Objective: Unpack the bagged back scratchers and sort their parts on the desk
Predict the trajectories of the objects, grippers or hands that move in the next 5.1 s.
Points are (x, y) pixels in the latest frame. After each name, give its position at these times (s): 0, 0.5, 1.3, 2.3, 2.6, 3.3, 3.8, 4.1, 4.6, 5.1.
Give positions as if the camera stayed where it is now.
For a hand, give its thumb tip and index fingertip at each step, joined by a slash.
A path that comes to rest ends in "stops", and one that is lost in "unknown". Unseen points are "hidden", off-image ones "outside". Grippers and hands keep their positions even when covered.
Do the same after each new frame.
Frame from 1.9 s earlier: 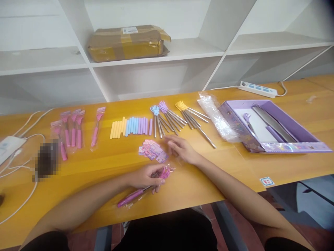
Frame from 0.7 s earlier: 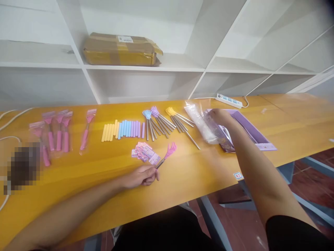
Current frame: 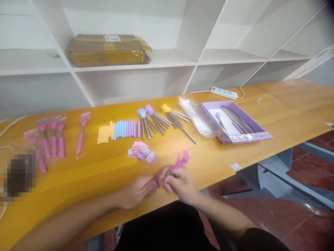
pink claw with metal shaft: (178, 165) (287, 150) hidden (162, 114) stops
pink handle grip: (158, 181) (172, 207) (152, 188) (94, 132) (98, 135) stops
pink claw with metal shaft: (82, 125) (82, 125) (82, 125) (82, 125) (84, 125) (137, 157) (143, 162) (143, 165) (143, 167) (140, 164)
pink handle grip: (79, 144) (79, 144) (79, 144) hidden hidden (128, 192) (125, 202) (123, 201) (121, 202) (119, 201)
clear plastic bag: (81, 134) (81, 134) (81, 134) (81, 134) (80, 123) (136, 171) (148, 171) (145, 171) (137, 175) (130, 175)
small pink label card: (86, 115) (86, 115) (86, 115) (86, 115) (86, 116) (144, 129) (144, 145) (143, 145) (146, 148) (145, 147)
left hand: (159, 182)/(164, 197) (171, 205)/(163, 219) (157, 175)/(160, 187) (95, 129)/(95, 133) (86, 127)/(90, 128) (139, 165)/(134, 166) (148, 160)/(148, 157) (150, 162)/(145, 166) (151, 165)/(149, 166) (149, 162)/(151, 160)
right hand: (161, 181)/(160, 188) (212, 161)/(203, 159) unknown

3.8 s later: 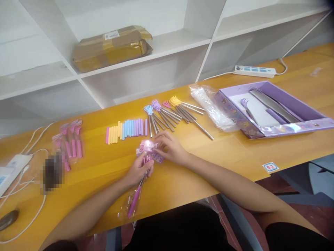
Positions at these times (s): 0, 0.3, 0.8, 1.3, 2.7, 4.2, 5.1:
pink claw with metal shaft: (146, 165) (146, 167) (145, 169) (140, 167) (130, 169) (147, 154) (182, 186)
pink handle grip: (134, 202) (132, 200) (129, 201) (126, 199) (122, 197) (148, 168) (165, 193)
clear plastic bag: (139, 183) (138, 182) (134, 185) (129, 183) (119, 186) (220, 105) (207, 119)
left hand: (154, 161)/(156, 157) (157, 163)/(152, 167) (158, 166)/(157, 167) (155, 163)/(159, 160) (153, 162)/(156, 162) (154, 166)/(161, 173) (167, 195)/(175, 207)
right hand: (154, 151)/(154, 144) (155, 151)/(152, 150) (160, 148)/(159, 148) (156, 150)/(154, 141) (156, 148)/(155, 146) (230, 90)/(227, 87) (170, 190)/(169, 196)

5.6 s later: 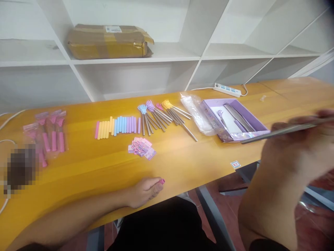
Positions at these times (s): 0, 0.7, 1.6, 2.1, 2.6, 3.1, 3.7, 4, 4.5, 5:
pink claw with metal shaft: (171, 131) (162, 109) hidden hidden hidden hidden hidden hidden hidden hidden
pink handle grip: (162, 181) (146, 159) (94, 132) (94, 137) stops
pink claw with metal shaft: (60, 125) (60, 125) (60, 125) (60, 125) (59, 123) (68, 117) (139, 158) (138, 161) (147, 164) (148, 165)
pink handle grip: (62, 142) (62, 142) (62, 142) (62, 142) (61, 150) (73, 147) (131, 186) (124, 184) (133, 191) (133, 189)
clear plastic bag: (61, 132) (61, 132) (61, 132) (61, 132) (60, 130) (70, 131) (134, 171) (132, 171) (140, 177) (141, 176)
small pink label card: hidden hidden hidden hidden hidden (67, 106) (143, 142) (145, 146) (145, 148) (148, 149)
left hand: (163, 183)/(155, 194) (148, 159)/(152, 163) (92, 131)/(93, 129) (92, 130)/(92, 132) (72, 131)/(65, 127) (78, 126)/(74, 123) (140, 144)/(145, 153) (144, 152)/(143, 143) (148, 166)/(147, 147) (148, 168)/(147, 145)

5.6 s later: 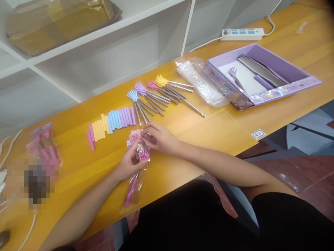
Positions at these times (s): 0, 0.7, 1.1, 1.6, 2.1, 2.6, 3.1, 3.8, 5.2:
pink claw with metal shaft: (143, 160) (139, 159) (141, 162) (136, 159) (148, 149) (147, 144) (145, 137) (151, 141) (179, 168)
pink handle grip: (131, 191) (123, 190) (120, 188) (121, 189) (139, 173) (139, 162) (139, 156) (145, 161) (157, 201)
clear plastic bag: (137, 175) (131, 176) (126, 179) (123, 179) (139, 144) (206, 17) (208, 78) (203, 84) hidden
small pink label card: (142, 141) (148, 137) (152, 128) hidden hidden hidden hidden hidden hidden
left hand: (147, 159)/(142, 135) (146, 161)/(145, 139) (146, 167)/(152, 152) (142, 163)/(146, 154) (147, 173)/(153, 168) (147, 165)/(152, 164) (144, 157)/(151, 162) (147, 164)/(146, 171) (156, 208)/(152, 216)
right hand: (143, 139)/(142, 137) (150, 132)/(149, 134) (149, 118)/(153, 124) (155, 117)/(145, 128) (152, 106)/(153, 119) (189, 56)/(187, 67) (219, 57)/(216, 54) (144, 154)/(148, 159) (173, 186)/(166, 193)

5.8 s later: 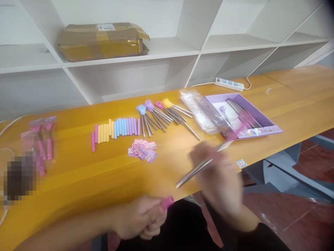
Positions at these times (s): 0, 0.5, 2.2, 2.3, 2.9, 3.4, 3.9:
pink claw with metal shaft: (225, 145) (169, 101) hidden hidden hidden hidden hidden
pink handle grip: (165, 204) (79, 121) (86, 138) stops
pink claw with metal shaft: (49, 129) (49, 129) hidden hidden (148, 156) (148, 164) (150, 165)
pink handle grip: (50, 149) (50, 149) hidden hidden (144, 195) (140, 202) (135, 199)
clear plastic bag: (50, 137) (50, 137) hidden hidden (147, 176) (147, 181) (147, 179)
small pink label card: hidden hidden hidden hidden (144, 139) (145, 147) (150, 148)
left hand: (165, 215)/(155, 227) (78, 124)/(83, 124) unknown
right hand: (229, 150)/(215, 162) (176, 108)/(174, 111) (176, 124)/(172, 124) (167, 130)/(164, 127) (152, 141)/(152, 141) (149, 150)/(148, 146) (156, 145)/(157, 145)

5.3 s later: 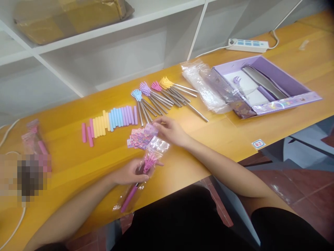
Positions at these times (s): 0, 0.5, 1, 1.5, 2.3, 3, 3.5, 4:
pink claw with metal shaft: (147, 167) (151, 136) (162, 142) (164, 135) (161, 132) (203, 166) (174, 105) (163, 81)
pink handle grip: (129, 198) (142, 165) (147, 164) (148, 160) (147, 158) (161, 193) (176, 225) (49, 123)
clear plastic bag: (138, 181) (150, 137) (212, 62) outside (210, 86) stops
left hand: (152, 179)/(159, 173) (150, 180)/(156, 174) (150, 173)/(153, 174) (147, 164)/(144, 171) (145, 160)/(145, 170) (156, 202)/(153, 209) (172, 234)/(162, 242) (56, 125)/(65, 129)
right hand: (155, 120)/(156, 123) (146, 134)/(149, 142) (193, 82)/(179, 97) (244, 21)/(240, 23) (159, 143)/(155, 134) (176, 195)/(175, 199) unknown

